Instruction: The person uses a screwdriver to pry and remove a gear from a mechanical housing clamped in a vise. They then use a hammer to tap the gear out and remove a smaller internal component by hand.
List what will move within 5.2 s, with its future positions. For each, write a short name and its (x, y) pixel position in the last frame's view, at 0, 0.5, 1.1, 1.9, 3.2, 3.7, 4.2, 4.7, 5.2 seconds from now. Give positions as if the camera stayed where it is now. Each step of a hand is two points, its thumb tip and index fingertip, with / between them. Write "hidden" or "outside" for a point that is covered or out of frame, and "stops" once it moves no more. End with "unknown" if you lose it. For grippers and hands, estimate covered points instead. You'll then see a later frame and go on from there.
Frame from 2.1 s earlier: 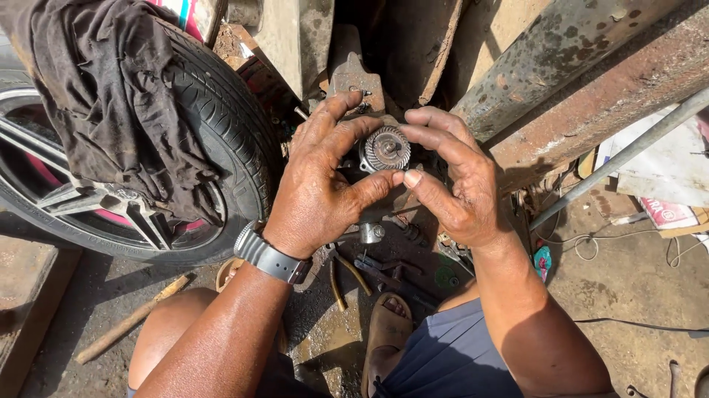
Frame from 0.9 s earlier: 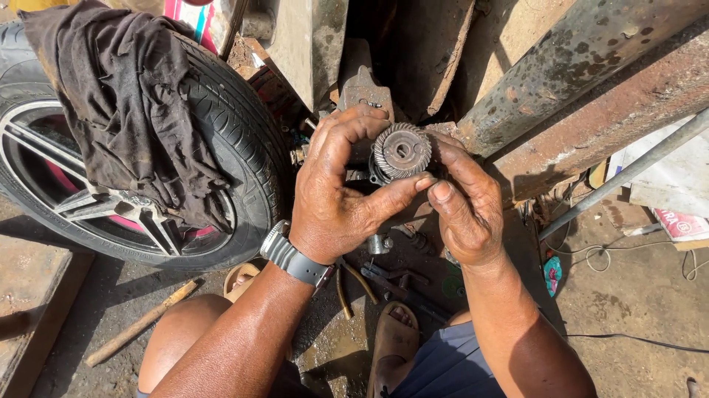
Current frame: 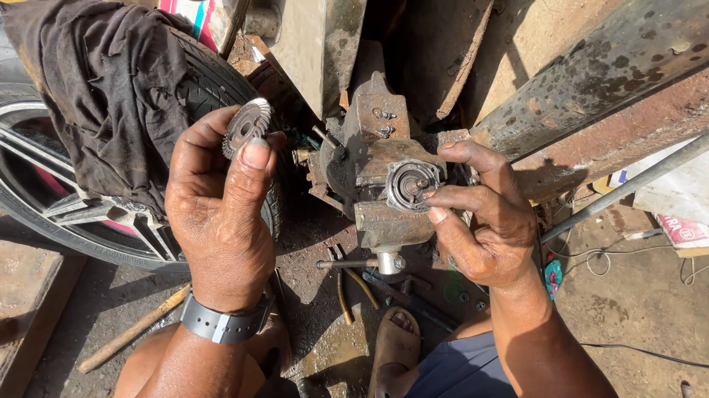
toothed metal bevel gear: (247, 127) (244, 122) (250, 125) (278, 120) (381, 98) (382, 103) (378, 109) (379, 113) (381, 119)
left hand: (260, 147)/(239, 116) (255, 142)/(235, 115) (265, 144)/(245, 118) (298, 138)/(269, 111) (392, 119)/(377, 77) (398, 120)/(377, 82) (396, 123)/(374, 85) (388, 112)/(369, 80) (301, 157)/(307, 161)
right hand: (442, 205)/(435, 196) (419, 193)/(416, 193) (457, 176)/(445, 172) (408, 112)/(403, 107) (482, 157)/(476, 148) (469, 157)/(466, 152) (471, 157)/(467, 153) (464, 160)/(461, 155) (441, 204)/(451, 162)

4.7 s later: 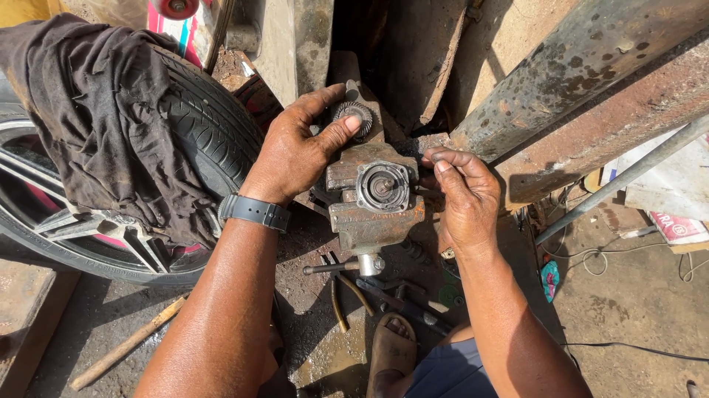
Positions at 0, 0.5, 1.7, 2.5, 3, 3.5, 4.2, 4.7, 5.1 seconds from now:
metal bearing housing with spindle: (382, 187) (382, 187) (383, 192) (416, 377) (403, 385) (393, 380) outside outside outside
steel vise handle: (339, 266) (339, 266) (396, 259) (352, 287) stops
left hand: (360, 117)/(343, 87) (280, 163)/(288, 167) (429, 281)/(438, 265) outside/(411, 326) outside/(398, 348) (367, 397)/(397, 338) (362, 382)/(414, 360) (390, 379)/(416, 362) (395, 376)/(409, 366)
right hand: (439, 161)/(436, 156) (410, 203)/(418, 162) (374, 217)/(387, 183) outside/(426, 392) outside/(440, 393) outside/(411, 392) outside/(426, 393) outside outside

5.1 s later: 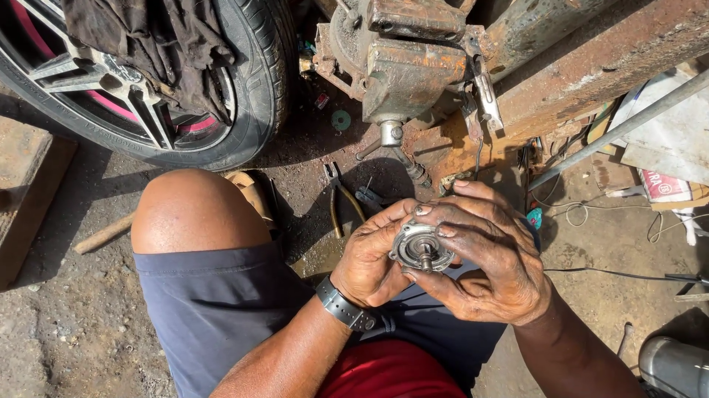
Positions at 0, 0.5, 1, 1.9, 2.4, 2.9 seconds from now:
metal bearing housing with spindle: (423, 249) (420, 243) (434, 238) (455, 206) (444, 216) (440, 223)
left hand: (409, 221)/(422, 217) (412, 220)/(441, 209) (409, 222)/(433, 210) (406, 216)/(415, 222) (450, 246)/(429, 193) (450, 250)/(437, 206)
right hand: (411, 272)/(446, 231) (408, 270)/(440, 221) (427, 270)/(448, 207) (479, 225)/(455, 184) (477, 223)/(436, 204) (475, 217)/(436, 217)

